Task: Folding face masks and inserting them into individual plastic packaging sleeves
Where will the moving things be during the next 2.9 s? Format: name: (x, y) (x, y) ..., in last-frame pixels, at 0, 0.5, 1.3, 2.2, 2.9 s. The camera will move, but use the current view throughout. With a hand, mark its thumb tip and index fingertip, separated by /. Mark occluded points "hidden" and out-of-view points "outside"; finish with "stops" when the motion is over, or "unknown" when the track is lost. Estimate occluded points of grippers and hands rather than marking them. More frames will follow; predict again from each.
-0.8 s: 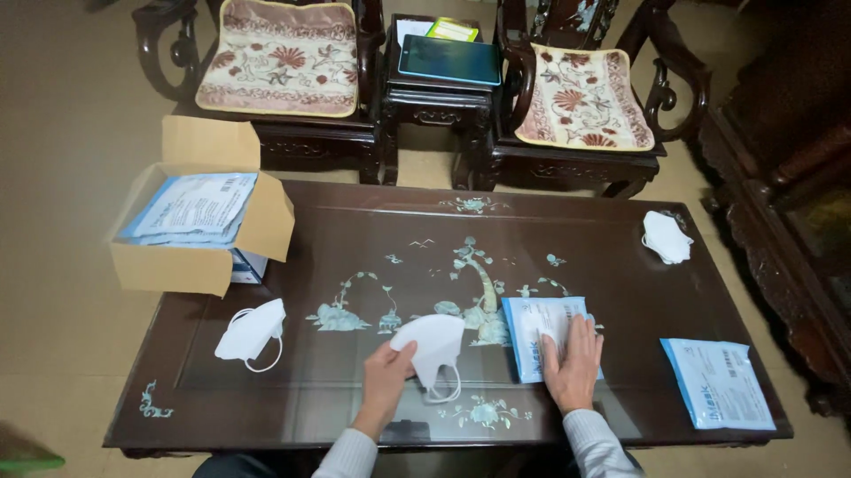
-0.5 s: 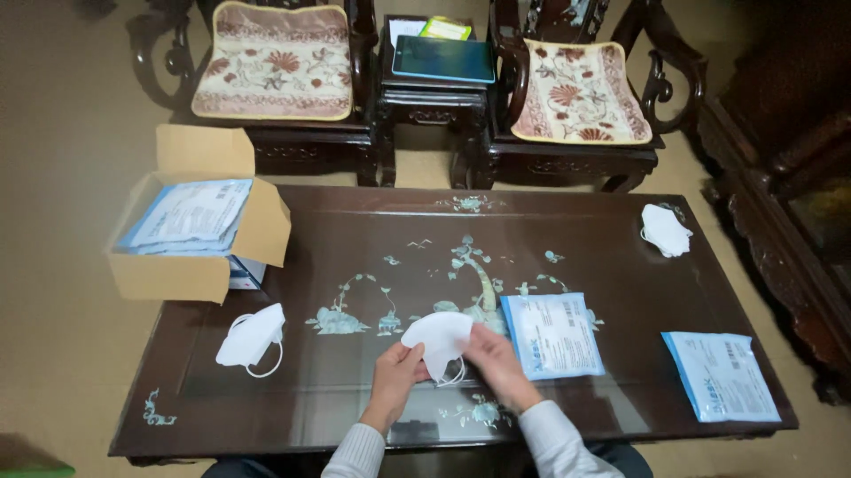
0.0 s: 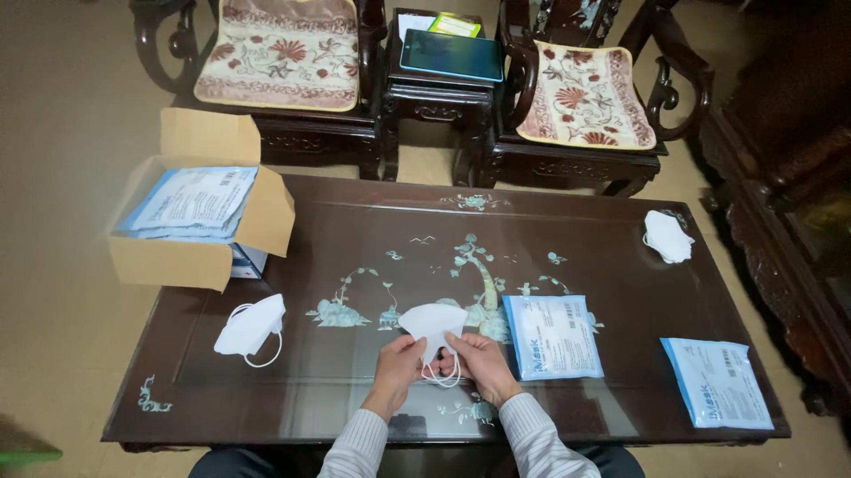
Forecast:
white face mask: (433, 327) (434, 336) (431, 352) (460, 363) (431, 349)
blue and white plastic packaging sleeve: (552, 337) (552, 337) (552, 337) (504, 330) (462, 346)
left hand: (425, 341)/(431, 342) (430, 349)/(434, 345) (427, 339)/(430, 339) (452, 354)/(453, 357) (424, 327)/(447, 329)
right hand: (444, 337)/(441, 350) (445, 348)/(439, 350) (473, 337)/(479, 325) (488, 356)/(490, 355) (474, 341)/(485, 310)

